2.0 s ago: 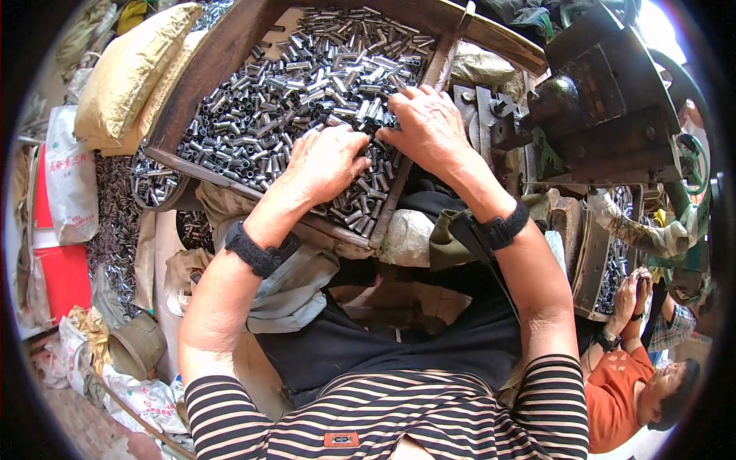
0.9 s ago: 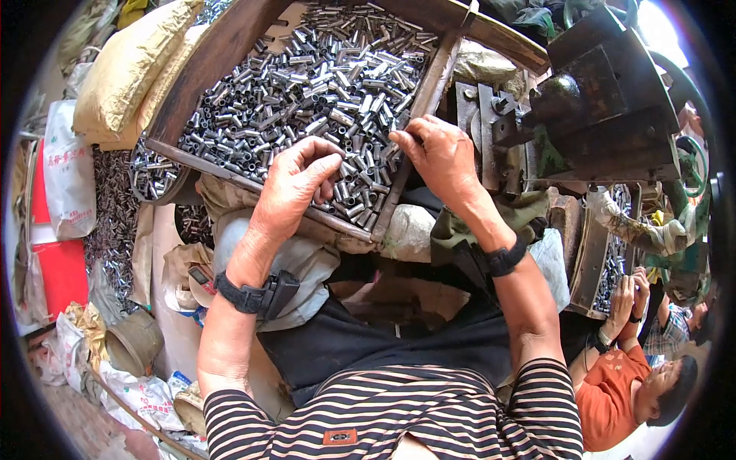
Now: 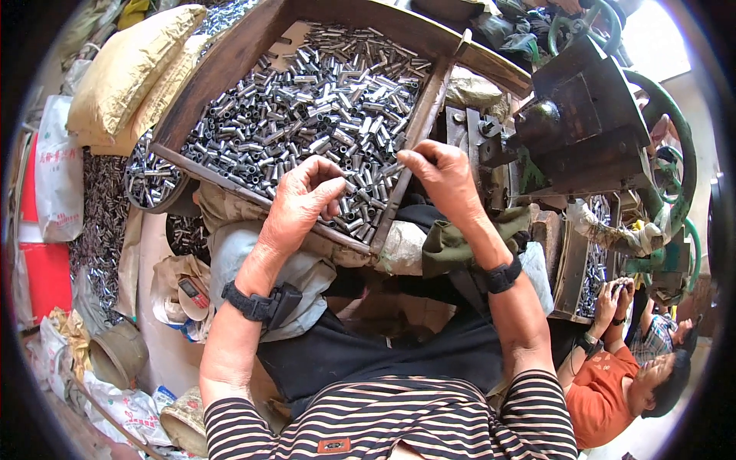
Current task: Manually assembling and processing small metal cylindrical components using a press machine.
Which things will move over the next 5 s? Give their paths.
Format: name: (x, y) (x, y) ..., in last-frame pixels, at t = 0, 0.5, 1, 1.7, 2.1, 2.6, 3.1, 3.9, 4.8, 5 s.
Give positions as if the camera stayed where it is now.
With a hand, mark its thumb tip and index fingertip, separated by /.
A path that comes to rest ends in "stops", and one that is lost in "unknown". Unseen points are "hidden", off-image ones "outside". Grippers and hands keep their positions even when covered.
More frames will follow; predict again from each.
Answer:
small metal tube: (348, 186) (358, 185) (389, 202) (390, 208) (400, 232) (400, 228) hidden hidden hidden hidden
small metal sleeve: (392, 169) (400, 184) (399, 213) (404, 208) (410, 228) (408, 226) (410, 260) hidden hidden hidden
left hand: (340, 181)/(343, 179) (350, 185)/(353, 178) (378, 203)/(379, 197) (380, 211)/(383, 203) (388, 242)/(395, 231) (385, 237)/(396, 229) (407, 271)/(413, 251) (355, 180)/(352, 166) (356, 180)/(355, 167) (355, 180)/(348, 169)
right hand: (400, 157)/(413, 161) (418, 179)/(413, 182) (400, 223)/(390, 205) (422, 204)/(417, 206) (428, 221)/(424, 225) (427, 219)/(421, 224) (426, 248)/(418, 253) (368, 150)/(365, 146) (427, 190)/(427, 191) (427, 192)/(424, 192)

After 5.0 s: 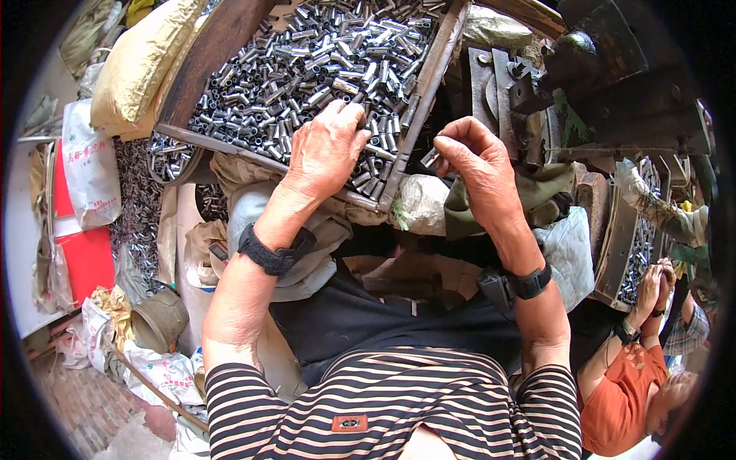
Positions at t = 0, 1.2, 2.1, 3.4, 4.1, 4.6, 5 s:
small metal sleeve: (430, 158) (405, 154) hidden hidden hidden hidden hidden
small metal sleeve: hidden hidden hidden (415, 129) (419, 136) (382, 133) (390, 136)
small metal tube: hidden hidden hidden hidden (348, 111) (367, 131) (375, 146)
handful of assembled metal tubes: hidden hidden (362, 159) hidden hidden (351, 160) (354, 176)
left hand: (365, 133)/(357, 121) (374, 143)/(375, 146) (344, 130)/(353, 134) (332, 107)/(330, 100) (341, 108)/(340, 109) (360, 132)/(360, 131) (366, 153)/(377, 132)
right hand: (440, 142)/(439, 143) (424, 152)/(425, 156) (393, 123)/(401, 124) (433, 128)/(427, 125) (439, 137)/(433, 135) (402, 130)/(396, 125) (412, 130)/(405, 125)

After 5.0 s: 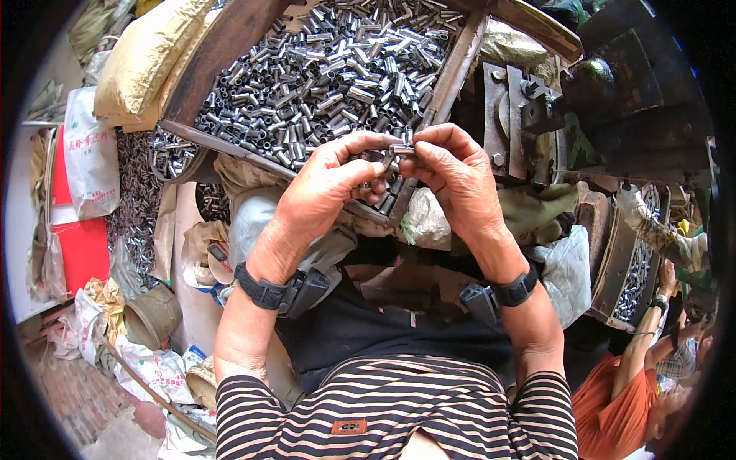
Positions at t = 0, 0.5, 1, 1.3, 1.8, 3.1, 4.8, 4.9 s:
small metal sleeve: (404, 149) (414, 164) (420, 164) (419, 168) (427, 173) hidden hidden hidden
handful of assembled metal tubes: (365, 187) (368, 185) (373, 188) (376, 191) (393, 196) (291, 151) hidden hidden
left hand: (379, 166)/(390, 144) (382, 156)/(384, 151) (384, 153)/(388, 155) (382, 150)/(385, 156) (400, 158)/(401, 159) (291, 123)/(302, 121) (328, 110)/(325, 104) (329, 113)/(329, 108)
right hand: (426, 145)/(420, 139) (434, 162)/(431, 157) (439, 168)/(436, 162) (435, 174)/(437, 166) (442, 180)/(447, 175) (345, 78)/(338, 76) (425, 145)/(416, 143) (424, 146)/(416, 144)

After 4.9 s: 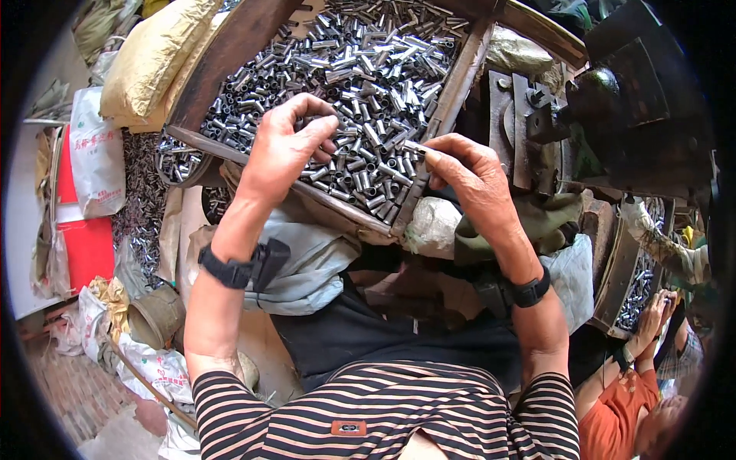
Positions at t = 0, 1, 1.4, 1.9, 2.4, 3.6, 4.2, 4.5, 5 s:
green press handwheel with cloth-wrapped handle: (693, 261) (693, 261) (693, 261) (693, 261) (713, 248) hidden (709, 264) hidden (712, 266)
small metal sleeve: (415, 146) (498, 214) (520, 233) (512, 176) (502, 119) hidden hidden hidden hidden
small metal tube: hidden (487, 208) (517, 230) (503, 174) (494, 120) hidden hidden hidden hidden
handful of assembled metal tubes: hidden hidden hidden (484, 195) (481, 139) (505, 115) (506, 117) (507, 118) hidden
left hand: (334, 121)/(334, 116) (479, 205)/(483, 197) (517, 227)/(513, 222) (504, 174)/(504, 167) (495, 117)/(492, 115) (509, 99)/(505, 96) (526, 108)/(517, 113) (516, 97)/(504, 101) (527, 107)/(520, 112)
right hand: (430, 156)/(421, 154) (513, 223)/(497, 223) (531, 237)/(517, 239) (681, 314)/(687, 302) (697, 272)/(690, 233) (698, 237)/(698, 223) (675, 232)/(677, 227) (697, 235)/(696, 222) (675, 225)/(676, 219)

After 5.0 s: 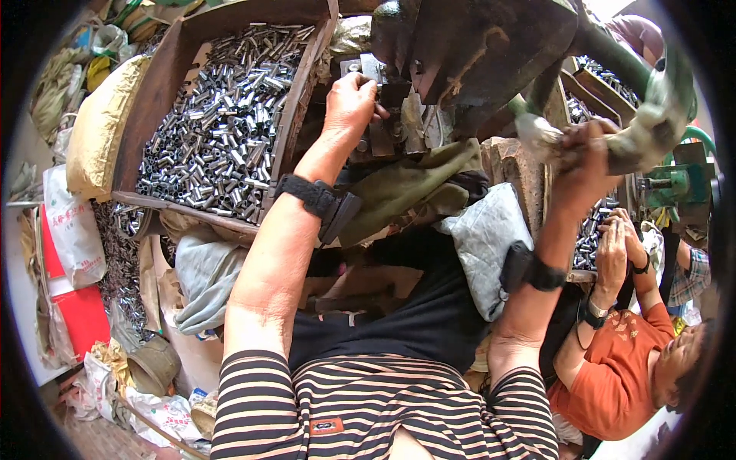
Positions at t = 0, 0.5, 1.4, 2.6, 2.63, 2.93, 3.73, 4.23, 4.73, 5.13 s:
green press handwheel with cloth-wrapped handle: (652, 129) (667, 119) (639, 139) (616, 136) stops
small metal sleeve: hidden hidden hidden hidden hidden hidden (232, 175) (246, 174) (234, 187) (224, 192)
small metal tube: hidden hidden hidden hidden hidden hidden (209, 187) (231, 182) (219, 192) (211, 196)
left hand: (374, 80)/(374, 88) (358, 70)/(347, 90) (372, 80)/(362, 88) (197, 172)/(193, 172) (197, 172)/(194, 171) (182, 188)/(183, 186) (199, 187)/(204, 187) (220, 184)/(224, 182) (211, 195)/(213, 192) (203, 197)/(205, 193)
right hand: (584, 118)/(587, 112) (625, 109)/(614, 92) (586, 123)/(587, 115) (238, 160)/(251, 155) (219, 159)/(233, 152) (199, 147)/(197, 144) (235, 170)/(234, 165) (257, 161)/(260, 167) (246, 186)/(245, 179) (233, 193)/(231, 188)

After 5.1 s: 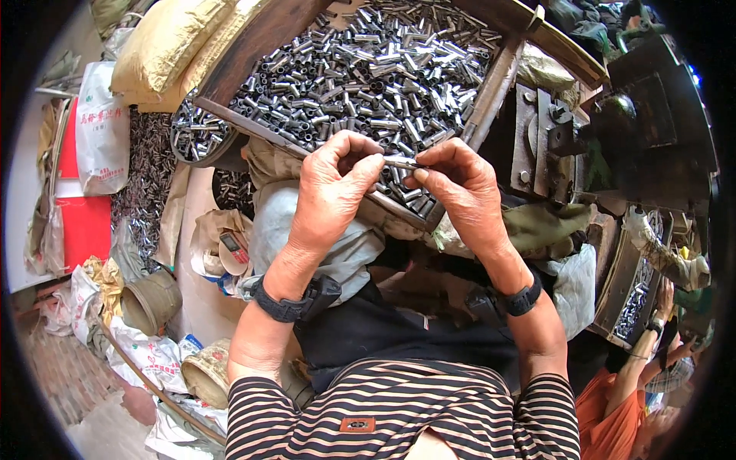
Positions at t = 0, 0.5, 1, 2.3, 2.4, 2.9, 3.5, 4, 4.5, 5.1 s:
small metal sleeve: (408, 164) (365, 174) hidden hidden hidden hidden hidden hidden hidden hidden
small metal sleeve: hidden hidden hidden hidden (412, 123) (423, 149) (426, 169) (423, 180) hidden hidden
small metal tube: hidden hidden hidden (324, 131) (336, 138) (395, 149) (411, 161) hidden hidden hidden
left hand: (381, 158)/(380, 154) (349, 162)/(363, 158) (285, 130)/(298, 141) (323, 136)/(320, 132) (331, 137)/(331, 129) (378, 144)/(382, 140) (400, 147)/(400, 152) (407, 169)/(414, 166) (309, 103)/(318, 106) (355, 119)/(342, 112)
right hand: (422, 172)/(421, 165) (378, 170)/(376, 169) (332, 90)/(326, 83) (403, 120)/(408, 107) (413, 131)/(416, 119) (438, 148)/(428, 147) (444, 168)/(437, 169) (440, 176)/(430, 179) (379, 108)/(377, 95) (423, 127)/(420, 119)

